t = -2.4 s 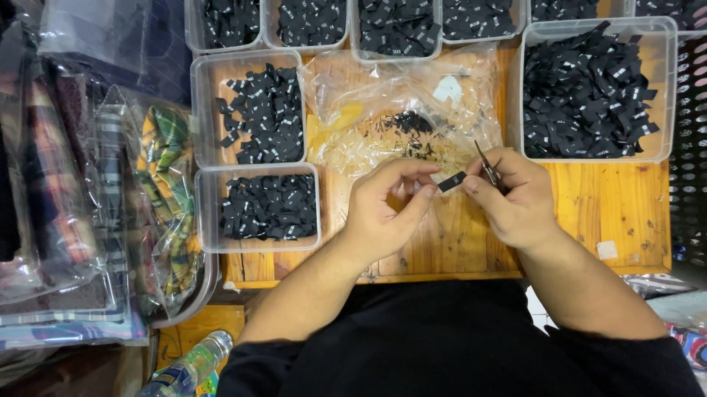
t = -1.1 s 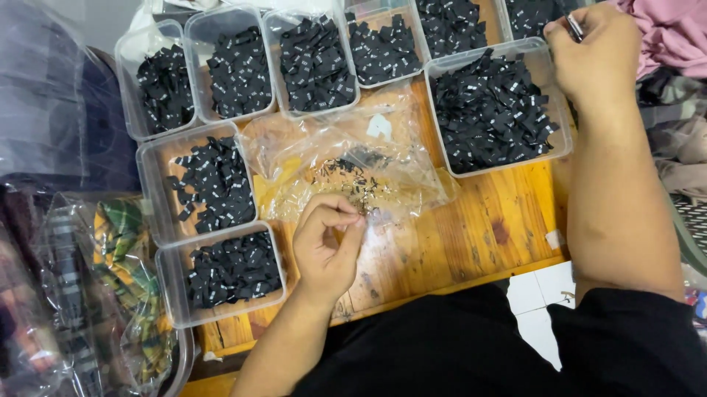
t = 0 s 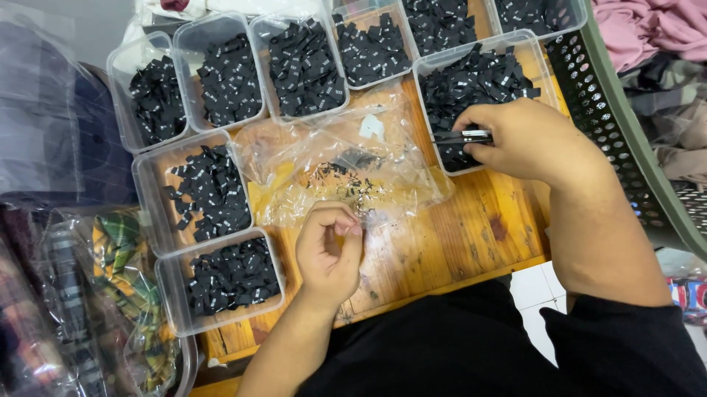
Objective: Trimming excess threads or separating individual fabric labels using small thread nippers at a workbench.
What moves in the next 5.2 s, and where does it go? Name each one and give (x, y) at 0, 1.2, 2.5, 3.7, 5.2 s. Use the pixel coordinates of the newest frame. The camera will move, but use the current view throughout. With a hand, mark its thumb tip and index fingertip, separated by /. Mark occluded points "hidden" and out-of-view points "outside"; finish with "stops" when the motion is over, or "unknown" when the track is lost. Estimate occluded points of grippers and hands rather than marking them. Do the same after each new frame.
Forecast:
black thread nippers: (466, 137) (385, 204) (375, 204) (369, 205) (380, 217)
small black fabric label: hidden (366, 212) (356, 206) (342, 208) (347, 217)
left hand: (354, 223)/(355, 226) (366, 218)/(358, 203) (353, 206)/(352, 196) (338, 208)/(338, 203) (343, 215)/(344, 211)
right hand: (472, 148)/(459, 132) (371, 213)/(364, 201) (372, 213)/(362, 190) (376, 208)/(375, 229) (378, 220)/(381, 228)

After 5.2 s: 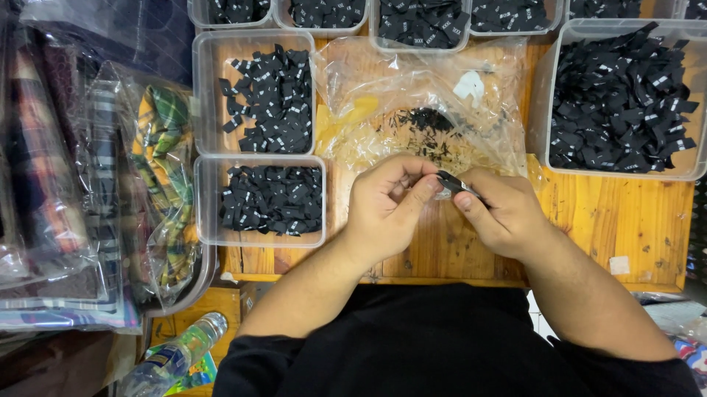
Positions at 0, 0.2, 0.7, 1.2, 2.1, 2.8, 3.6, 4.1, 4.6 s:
left hand: (434, 173)/(438, 169) (435, 173)/(436, 169) (436, 176)/(437, 174) (436, 175)/(440, 175) (437, 178)/(439, 178) (437, 178)/(439, 178) (444, 184)/(444, 184) stops

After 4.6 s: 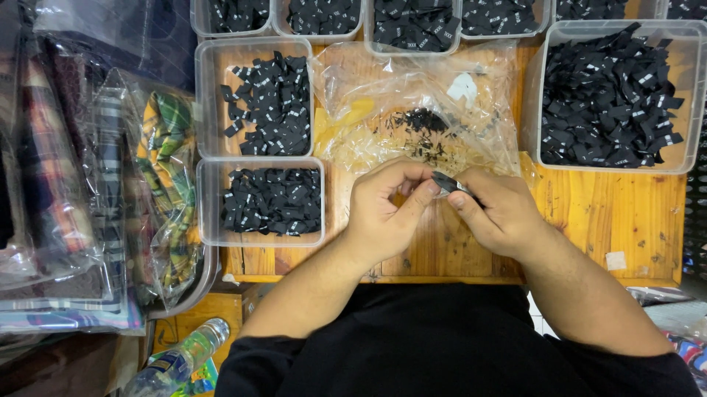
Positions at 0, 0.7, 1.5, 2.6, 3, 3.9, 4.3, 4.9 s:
black thread nippers: (455, 186) (456, 187) (443, 170) (452, 182) stops
left hand: (437, 181)/(438, 179) (436, 180)/(438, 180) (428, 169)/(433, 169) (423, 173)/(428, 168) (423, 173)/(428, 167) stops
right hand: (456, 190)/(456, 200) (455, 191)/(454, 199) (451, 176)/(453, 197) (450, 189)/(451, 195) stops

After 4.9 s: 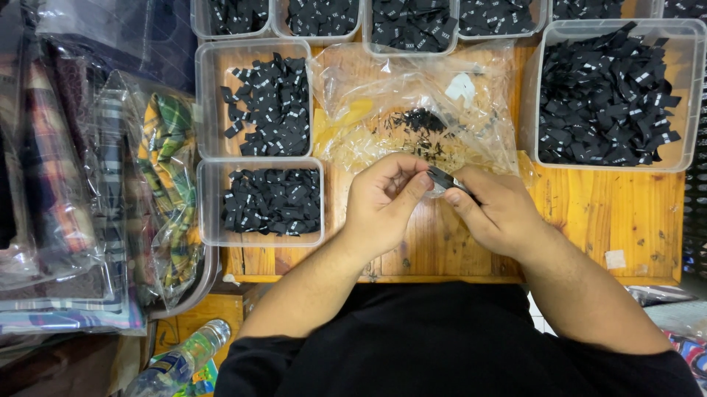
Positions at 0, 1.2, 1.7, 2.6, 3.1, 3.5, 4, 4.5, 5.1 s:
black thread nippers: (453, 183) (454, 184) (472, 173) (464, 186) (462, 186) (462, 187) (462, 188) (473, 184) (473, 178)
left hand: (427, 175)/(431, 170) (431, 178)/(434, 176) (432, 176)/(434, 173) (434, 178)/(435, 174) (433, 177)/(435, 173) (433, 176)/(435, 172) (432, 177)/(434, 175) (429, 176)/(432, 171) (411, 169)/(424, 154)
right hand: (453, 188)/(450, 194) (449, 192)/(447, 200) (473, 173)/(469, 188) (462, 189)/(464, 198) (460, 191)/(463, 195) (460, 193)/(462, 196) (461, 193)/(463, 197) (472, 188)/(469, 195) (475, 179)/(470, 193)

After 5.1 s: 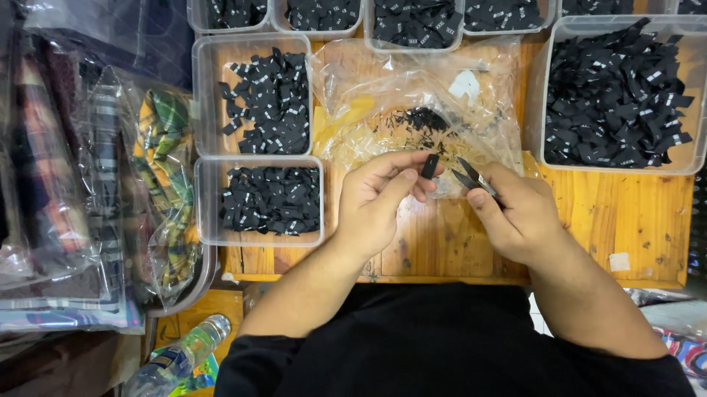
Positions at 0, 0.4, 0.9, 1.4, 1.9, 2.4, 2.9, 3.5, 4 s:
black thread nippers: (477, 180) (475, 185) (473, 181) (483, 181) (483, 178) (485, 186) (497, 183) (528, 157) (679, 132)
small black fabric label: (430, 167) (426, 164) (431, 166) (436, 180) (445, 183) (449, 195) (358, 169) (257, 141) hidden
left hand: (414, 169)/(427, 155) (411, 166)/(422, 154) (414, 167)/(426, 151) (429, 183)/(432, 166) (431, 185)/(438, 173) (437, 188)/(442, 178) (365, 200)/(363, 194) (272, 136)/(277, 129) (464, 258)/(471, 252)
right hand: (478, 181)/(473, 194) (471, 185)/(466, 192) (466, 181)/(461, 186) (456, 190)/(460, 188) (454, 186)/(455, 183) (457, 195)/(457, 192) (469, 193)/(472, 174) (504, 169)/(489, 162) (641, 129)/(635, 124)

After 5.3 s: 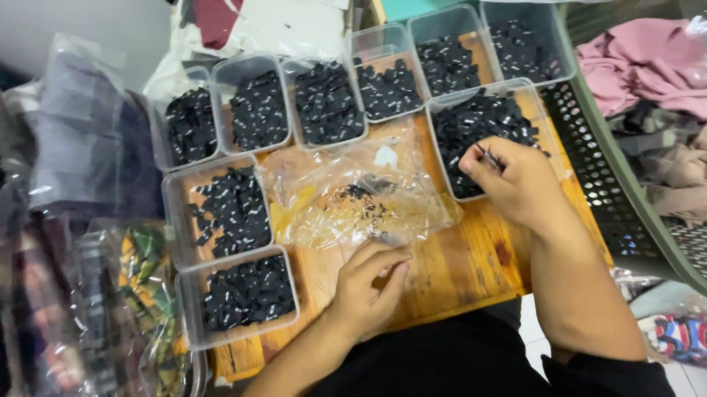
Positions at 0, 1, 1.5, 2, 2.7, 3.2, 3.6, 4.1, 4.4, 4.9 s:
black thread nippers: (490, 159) (430, 216) (419, 216) (420, 216) (381, 222) (383, 228) (384, 228) (377, 228) (376, 226) (386, 215)
small black fabric label: hidden (378, 216) (382, 226) (381, 226) (361, 218) (364, 223) (365, 224) (361, 223) (362, 221) (364, 217)
left hand: (405, 263)/(411, 254) (373, 220)/(368, 205) (374, 229)/(370, 219) (376, 230)/(373, 221) (360, 222)/(359, 215) (364, 227)/(361, 220) (364, 229)/(362, 223) (361, 227)/(361, 223) (362, 224)/(364, 222) (362, 222)/(361, 215)
right hand: (466, 162)/(469, 168) (410, 220)/(404, 205) (395, 229)/(392, 221) (391, 223)/(390, 217) (392, 229)/(388, 249) (390, 230)/(389, 246) (390, 231)/(392, 248) (384, 231)/(387, 251) (383, 230)/(386, 251) (397, 218)/(392, 246)

